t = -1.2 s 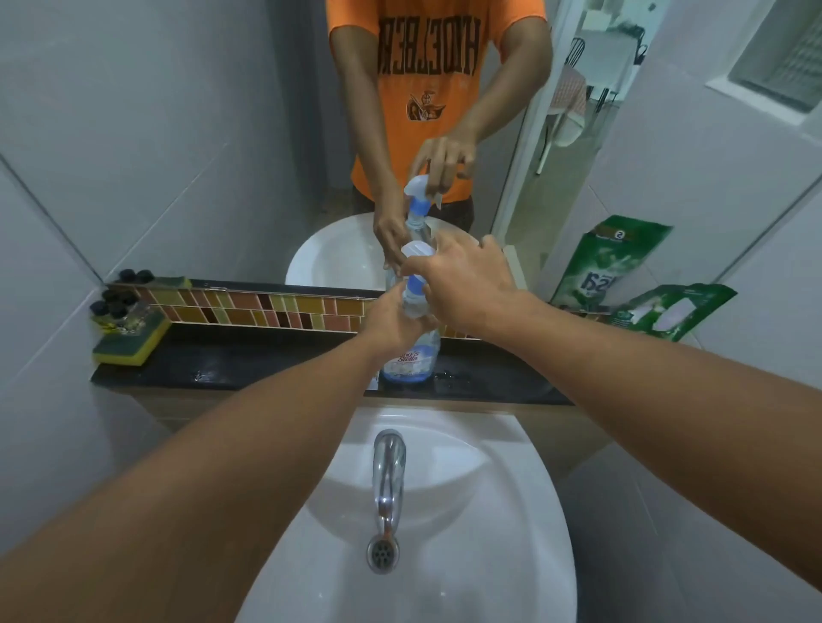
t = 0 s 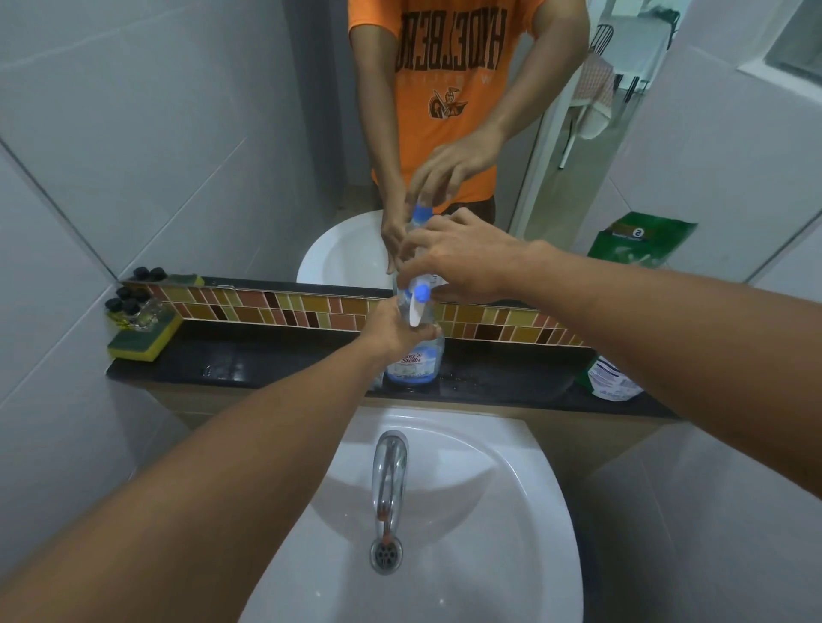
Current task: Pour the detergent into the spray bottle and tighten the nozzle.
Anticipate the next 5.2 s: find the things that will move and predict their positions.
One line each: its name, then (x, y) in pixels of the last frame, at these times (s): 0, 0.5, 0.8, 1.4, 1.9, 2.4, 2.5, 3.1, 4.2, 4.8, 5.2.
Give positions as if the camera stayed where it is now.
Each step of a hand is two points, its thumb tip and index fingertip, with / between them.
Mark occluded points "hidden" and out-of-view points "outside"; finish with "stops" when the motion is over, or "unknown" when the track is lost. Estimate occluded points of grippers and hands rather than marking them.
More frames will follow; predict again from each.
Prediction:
white and blue trigger spray nozzle: (421, 285) (408, 276) (400, 272) (406, 259) (413, 262) (406, 274) (402, 272) (414, 271) (414, 271) (415, 271) (410, 275)
right hand: (423, 302)/(395, 283) (415, 298)/(409, 277) (407, 300)/(411, 272) (406, 282)/(422, 267) (449, 280)/(398, 252) (411, 303)/(428, 271) (400, 302)/(430, 274) (425, 244)/(401, 219) (449, 251)/(384, 221) (417, 287)/(406, 266) (392, 279)/(425, 272)

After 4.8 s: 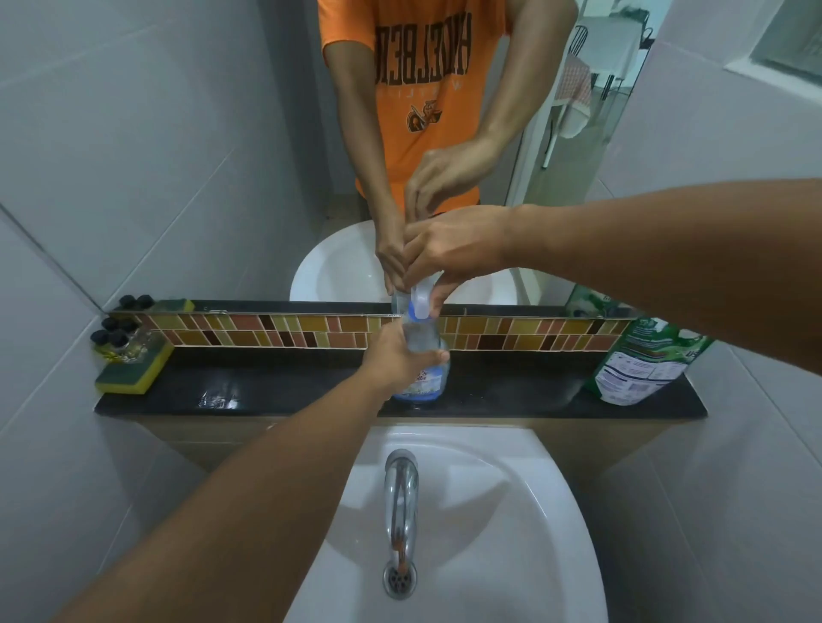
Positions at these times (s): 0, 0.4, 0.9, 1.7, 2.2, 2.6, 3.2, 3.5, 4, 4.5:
clear spray bottle with blue label: (421, 362) (422, 363) (422, 365) (424, 362) (423, 361) (419, 363) (378, 363) (303, 366) (190, 372) (158, 365)
white and blue trigger spray nozzle: (420, 289) (414, 294) (414, 293) (422, 290) (417, 286) (410, 286) (372, 282) (297, 280) (185, 289) (160, 285)
left hand: (449, 347)/(423, 329) (449, 348)/(425, 332) (449, 347)/(424, 331) (450, 349)/(429, 329) (433, 380)/(423, 342) (416, 390)/(414, 353) (373, 391)/(367, 348) (295, 392)/(292, 348) (180, 399)/(178, 348) (148, 386)/(150, 342)
right hand: (423, 305)/(409, 283) (396, 299)/(430, 291) (391, 295)/(419, 294) (485, 282)/(481, 306) (457, 380)/(447, 354) (430, 383)/(429, 347) (382, 381)/(389, 352) (304, 385)/(318, 353) (183, 392)/(208, 362) (153, 382)/(178, 356)

